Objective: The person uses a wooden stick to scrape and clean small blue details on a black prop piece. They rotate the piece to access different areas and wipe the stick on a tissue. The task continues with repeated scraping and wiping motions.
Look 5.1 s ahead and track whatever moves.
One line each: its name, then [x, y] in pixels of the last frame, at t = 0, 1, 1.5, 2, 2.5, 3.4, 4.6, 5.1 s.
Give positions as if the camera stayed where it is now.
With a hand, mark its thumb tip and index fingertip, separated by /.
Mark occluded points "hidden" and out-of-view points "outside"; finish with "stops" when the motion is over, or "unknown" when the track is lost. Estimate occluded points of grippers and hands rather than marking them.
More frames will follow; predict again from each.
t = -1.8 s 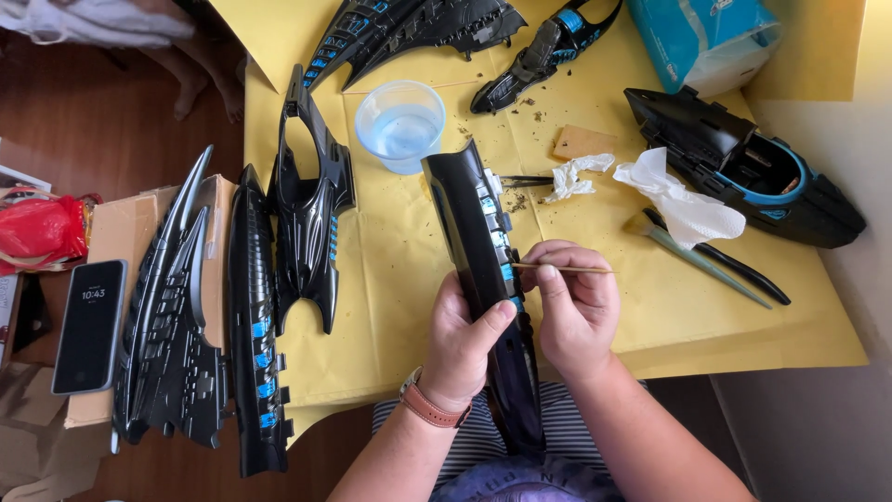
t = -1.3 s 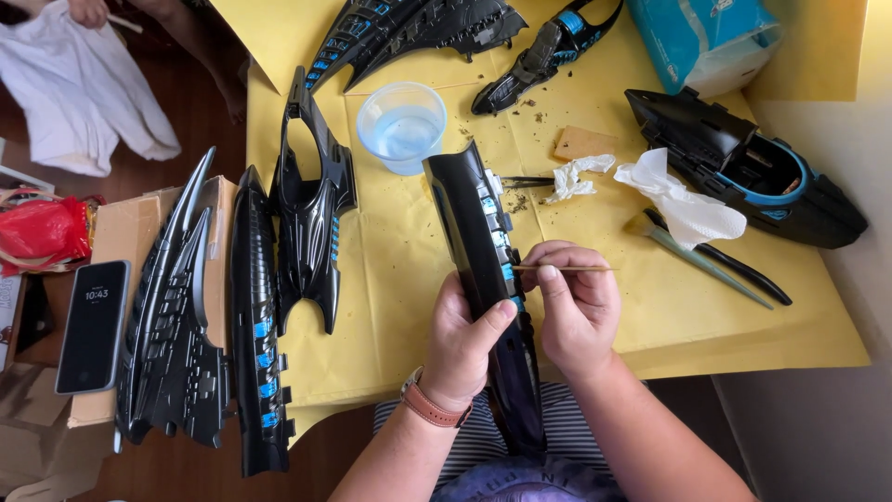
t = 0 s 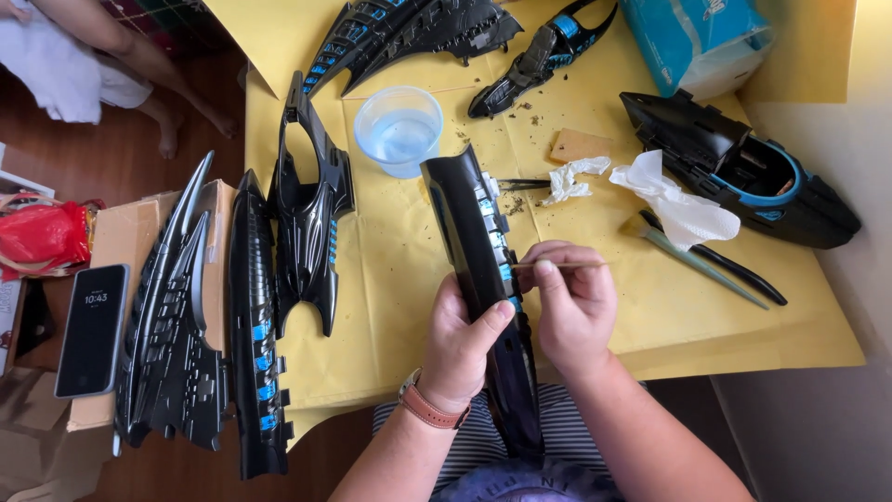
long black prop piece with blue details: [489, 293] [489, 293] [489, 295] [492, 296] [491, 298] [500, 308] stops
left hand: [533, 291]/[503, 279] [534, 293]/[504, 280] [517, 297]/[492, 287] [522, 292]/[496, 280] [488, 303]/[487, 281] [496, 301]/[499, 281] stops
right hand: [544, 261]/[544, 261] [547, 261]/[544, 261] [539, 269]/[539, 269] [555, 267]/[553, 265] [550, 280]/[549, 277] [540, 274]/[535, 277] stops

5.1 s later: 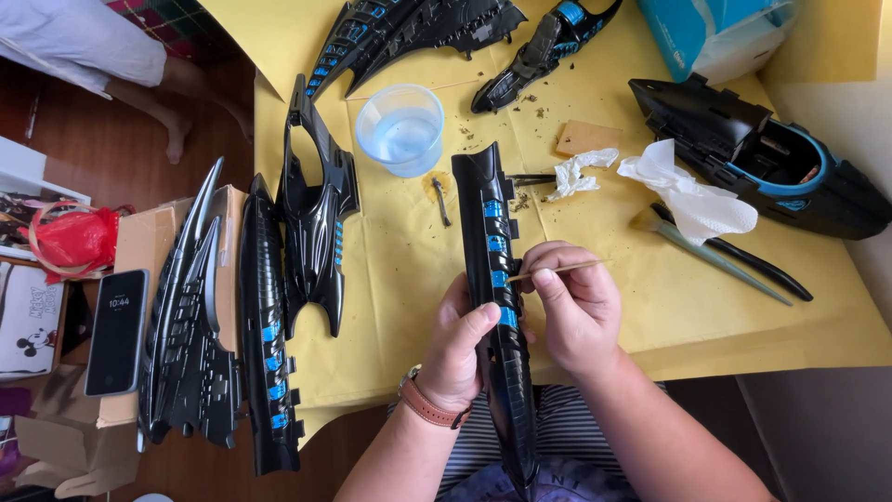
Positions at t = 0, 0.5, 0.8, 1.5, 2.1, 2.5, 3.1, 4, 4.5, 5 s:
long black prop piece with blue details: [499, 307] [500, 308] [501, 307] [499, 309] [497, 312] [486, 326] [489, 330] [520, 317] [506, 294] [499, 302]
thin wooden stick: [557, 271] [558, 270] [556, 275] [558, 278] [569, 262] [581, 261] [572, 315] [639, 324] [624, 317] [617, 332]
left hand: [497, 301]/[499, 282] [497, 301]/[500, 282] [498, 301]/[499, 283] [496, 305]/[501, 283] [490, 312]/[498, 287] [479, 323]/[498, 302] [491, 325]/[494, 306] [537, 329]/[531, 314] [541, 295]/[528, 258] [520, 330]/[510, 280]
right hand: [539, 271]/[536, 277] [539, 273]/[536, 276] [540, 275]/[537, 278] [538, 278]/[536, 279] [568, 264]/[570, 260] [599, 265]/[598, 233] [572, 322]/[566, 313] [623, 322]/[625, 318] [609, 312]/[606, 313] [608, 328]/[607, 326]

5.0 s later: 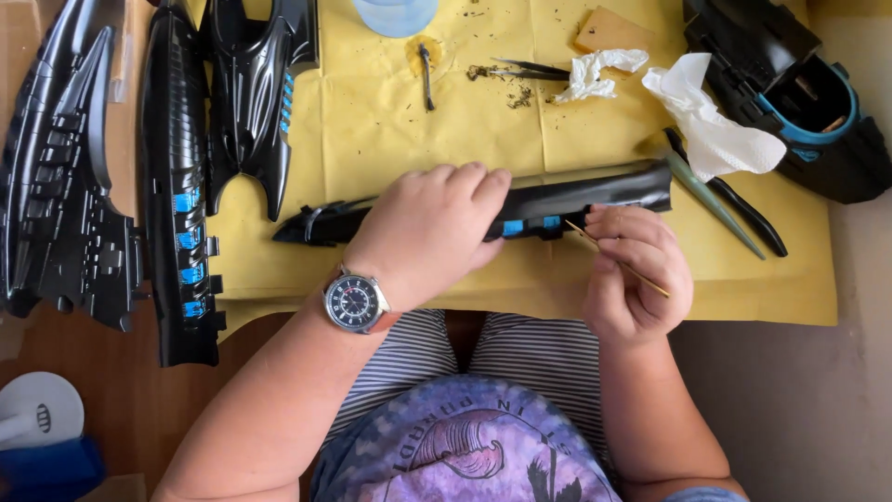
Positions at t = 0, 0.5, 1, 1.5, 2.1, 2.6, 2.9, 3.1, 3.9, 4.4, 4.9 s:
thin wooden stick: [617, 258] [591, 252] [585, 248] [613, 225] [606, 210] stops
left hand: [496, 245]/[499, 185] [517, 243]/[483, 193] stops
right hand: [609, 252]/[608, 249] [585, 237]/[581, 243] [580, 231]/[573, 237] [599, 218]/[597, 224] [591, 197]/[584, 208] stops

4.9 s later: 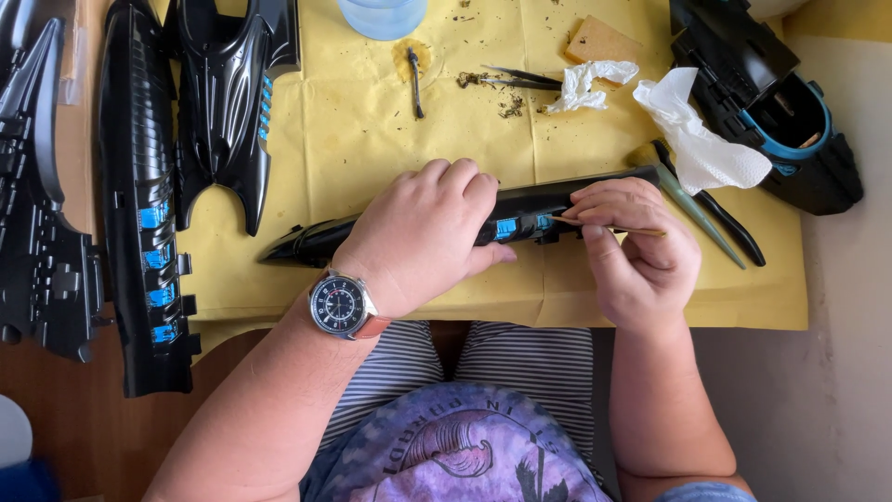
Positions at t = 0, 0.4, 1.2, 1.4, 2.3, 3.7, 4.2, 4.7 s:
long black prop piece with blue details: [470, 218] [470, 218] [470, 221] [469, 221] [481, 201] stops
thin wooden stick: [608, 226] [609, 225] [611, 229] [610, 230] [575, 243] stops
left hand: [510, 257]/[473, 209] [509, 257]/[474, 207] [509, 256]/[473, 210] [510, 258]/[473, 210] [519, 226]/[494, 163] [521, 226]/[492, 168] [522, 226]/[494, 166] [519, 220]/[488, 170]
right hand: [591, 216]/[583, 226] [595, 214]/[587, 225] [596, 214]/[589, 229] [597, 218]/[589, 235] [558, 222]/[576, 240] [568, 221]/[575, 242] [567, 222]/[576, 246] [561, 218]/[573, 240]

